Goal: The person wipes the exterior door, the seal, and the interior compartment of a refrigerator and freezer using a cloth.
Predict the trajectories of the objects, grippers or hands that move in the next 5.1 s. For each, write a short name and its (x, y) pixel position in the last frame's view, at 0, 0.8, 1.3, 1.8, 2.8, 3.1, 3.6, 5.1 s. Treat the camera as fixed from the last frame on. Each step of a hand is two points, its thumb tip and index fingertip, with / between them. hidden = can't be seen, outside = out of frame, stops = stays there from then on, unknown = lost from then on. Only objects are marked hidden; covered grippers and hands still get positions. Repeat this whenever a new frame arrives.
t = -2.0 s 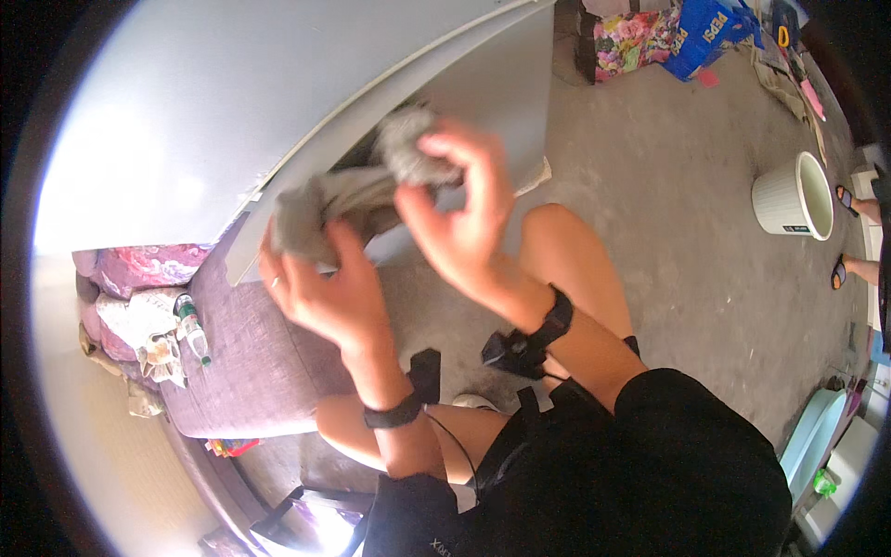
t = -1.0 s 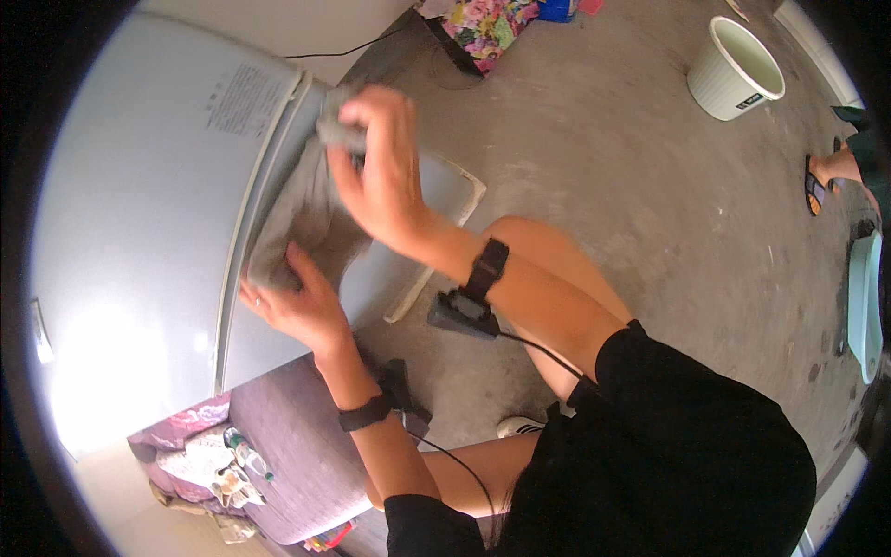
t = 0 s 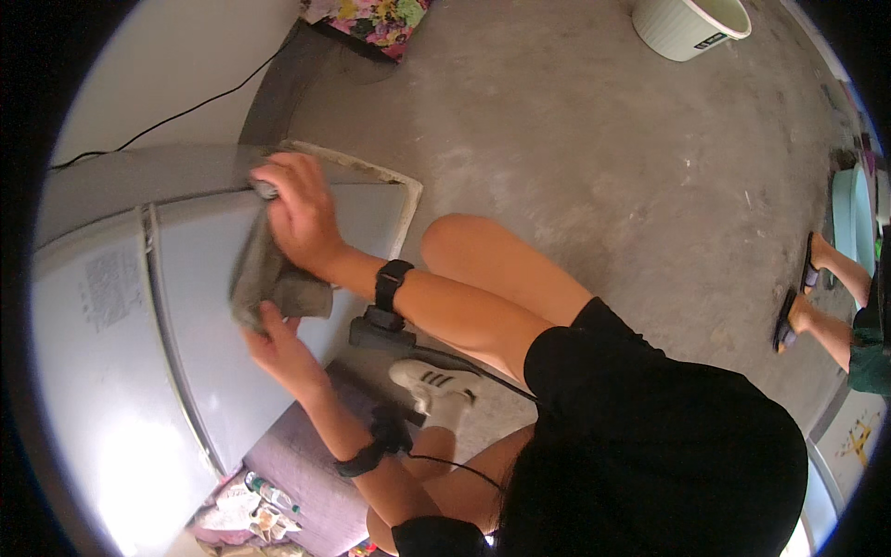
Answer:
gray cleaning cloth: (265, 269) (310, 275) (348, 248) (374, 293) (375, 315) (384, 315) (392, 298) (337, 324)
left hand: (258, 304)/(251, 288) (306, 345)/(308, 340) (357, 274)/(340, 264) (387, 313)/(378, 298) (374, 334)/(364, 327) (368, 352)/(373, 344) (389, 316)/(386, 308) (343, 337)/(325, 338)
right hand: (278, 201)/(261, 177) (328, 270)/(327, 218) (371, 229)/(368, 203) (391, 272)/(392, 262) (390, 296)/(390, 285) (390, 282)/(398, 261) (384, 290)/(390, 267) (342, 323)/(344, 305)

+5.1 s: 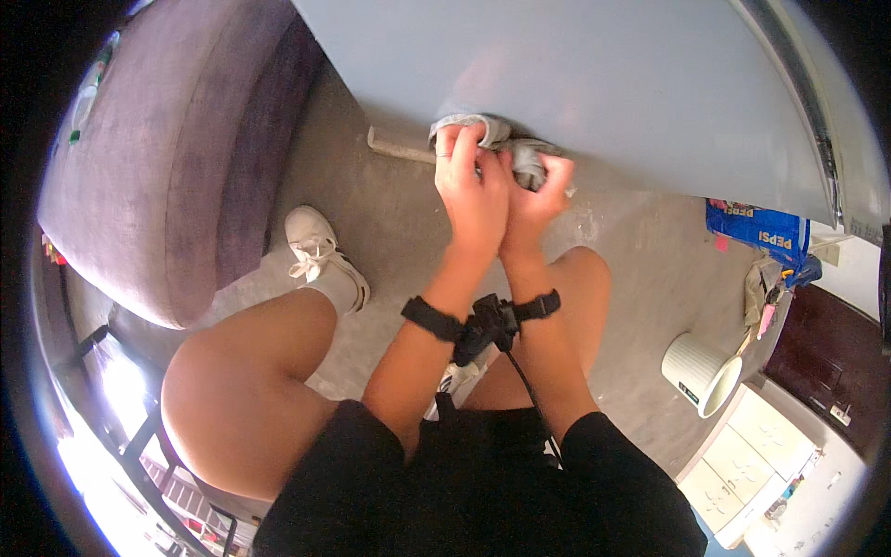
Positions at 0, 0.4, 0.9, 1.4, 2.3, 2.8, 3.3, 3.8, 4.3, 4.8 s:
gray cleaning cloth: (504, 146) (615, 125) (524, 150) (556, 89) (660, 145) (388, 86) outside (396, 120) (372, 93) (422, 148)
left hand: (479, 153)/(481, 125) (573, 136)/(575, 98) (507, 163)/(510, 148) (507, 83)/(509, 64) (600, 149)/(600, 126) (377, 110)/(370, 86) outside (431, 118)/(417, 106) (380, 97)/(373, 91) (435, 150)/(443, 151)
right hand: (502, 152)/(538, 163) (595, 112)/(659, 132) (523, 163)/(557, 172) (549, 107)/(641, 101) (669, 157)/(686, 170) (374, 109)/(393, 79) outside (394, 134)/(411, 110) (360, 118)/(348, 85) (420, 165)/(412, 141)

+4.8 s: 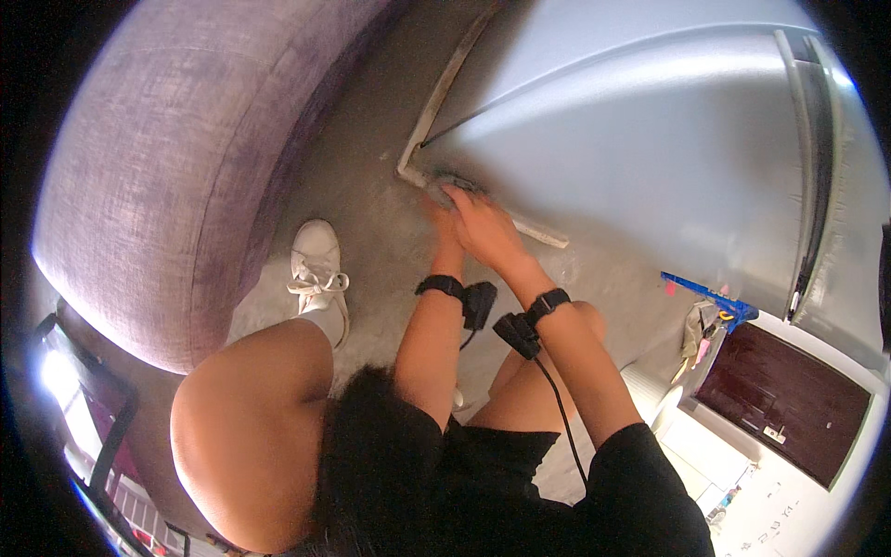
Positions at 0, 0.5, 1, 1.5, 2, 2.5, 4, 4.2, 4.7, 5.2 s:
gray cleaning cloth: (451, 187) (546, 227) (782, 280) hidden (804, 270) (852, 275) hidden hidden hidden hidden
left hand: (455, 187)/(459, 187) (528, 214)/(517, 211) (752, 248)/(792, 200) outside (771, 294)/(788, 268) (813, 261)/(843, 242) unknown
right hand: (461, 211)/(456, 184) (573, 262)/(570, 239) (753, 382)/(775, 352) unknown

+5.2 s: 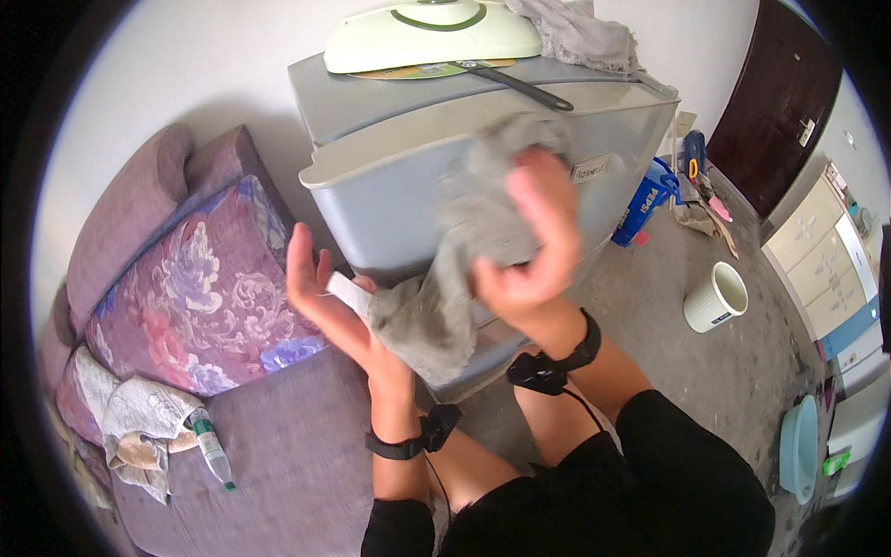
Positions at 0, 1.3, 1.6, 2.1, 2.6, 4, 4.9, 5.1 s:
gray cleaning cloth: (466, 244) (454, 213) (629, 156) (549, 169) (612, 197) (593, 225) (406, 252) (441, 318)
silver freezer door: (480, 216) (480, 216) (480, 216) (480, 216) (480, 216) (480, 216) (480, 216) (504, 188)
left hand: (384, 262)/(305, 239) (344, 293)/(311, 264) (321, 300)/(294, 274) (270, 298)/(248, 282) (244, 318)/(233, 301) (294, 281)/(290, 247) (337, 308)/(363, 269) (355, 323)/(379, 292)
right hand: (459, 223)/(496, 178) (427, 239)/(415, 223) (606, 189)/(620, 133) (504, 202)/(523, 169) (594, 199)/(634, 166) (537, 247)/(583, 212) (385, 295)/(345, 276) (415, 351)/(389, 346)

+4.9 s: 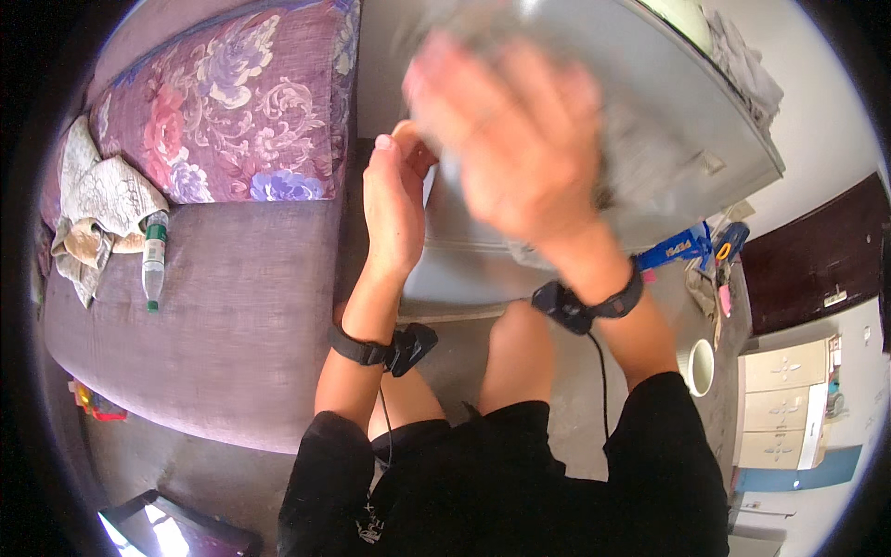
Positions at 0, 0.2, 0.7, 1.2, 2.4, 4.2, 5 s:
gray cleaning cloth: (522, 111) (489, 214) (631, 307) hidden (717, 422) (752, 398) (806, 356)
silver freezer door: (606, 153) (602, 143) (651, 229) (716, 376) (737, 333) (747, 318) (742, 299)
left hand: (384, 142)/(432, 124) (387, 174)/(428, 160) (518, 318)/(481, 274) (575, 488)/(582, 471) (824, 327)/(821, 313) (824, 306)/(817, 297) (831, 304)/(814, 296)
right hand: (464, 145)/(441, 92) (438, 234)/(417, 212) (633, 317)/(690, 287) (715, 502)/(753, 493) (733, 420)/(745, 428) (771, 397)/(779, 411) (805, 356)/(817, 364)

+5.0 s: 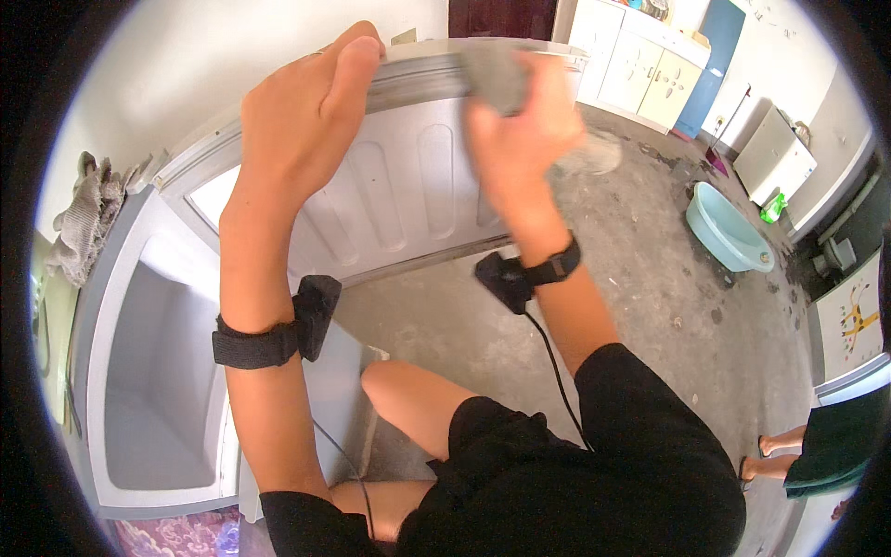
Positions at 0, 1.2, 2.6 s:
gray cleaning cloth: (498, 86) (571, 227) (375, 266)
silver freezer door: (390, 174) (391, 194) (397, 195)
left hand: (370, 38)/(379, 63) (293, 90)/(269, 102) (305, 79)/(276, 87)
right hand: (501, 87)/(521, 66) (596, 189)/(611, 159) (368, 233)/(336, 232)

